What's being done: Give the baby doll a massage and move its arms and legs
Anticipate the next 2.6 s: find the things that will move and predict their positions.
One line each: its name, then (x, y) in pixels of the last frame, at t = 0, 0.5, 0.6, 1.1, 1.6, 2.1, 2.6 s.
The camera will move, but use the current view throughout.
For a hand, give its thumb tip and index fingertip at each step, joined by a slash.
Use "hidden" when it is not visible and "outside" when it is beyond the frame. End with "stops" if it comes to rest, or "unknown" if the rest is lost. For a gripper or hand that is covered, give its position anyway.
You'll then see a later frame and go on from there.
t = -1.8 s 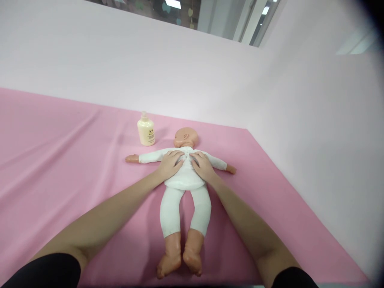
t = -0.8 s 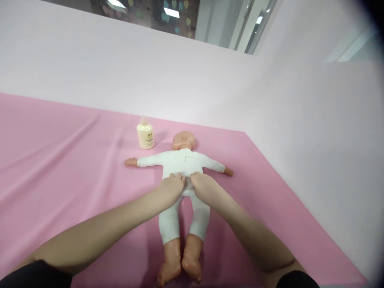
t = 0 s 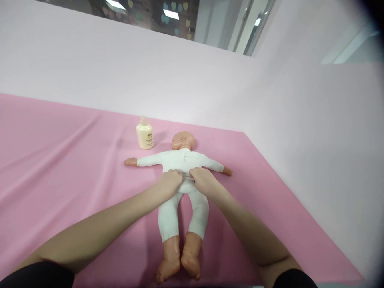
right hand: (198, 178)/(192, 181) (197, 176)/(193, 179) (196, 175)/(193, 179) (197, 173)/(192, 176) (197, 169)/(192, 165) (193, 165)/(189, 162) (194, 163)/(189, 159)

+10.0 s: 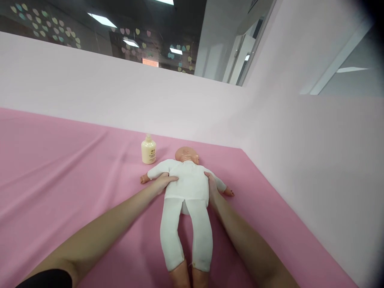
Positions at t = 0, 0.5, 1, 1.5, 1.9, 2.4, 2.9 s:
left hand: (180, 177)/(178, 176) (180, 178)/(180, 174) (180, 178)/(180, 176) (176, 175)/(181, 176) (165, 163)/(166, 166) (167, 137)/(162, 129) (198, 158)/(193, 150)
right hand: (205, 170)/(193, 177) (202, 173)/(196, 173) (200, 174)/(195, 174) (203, 175)/(196, 181) (210, 180)/(211, 187) (220, 171)/(214, 171) (216, 169)/(210, 166)

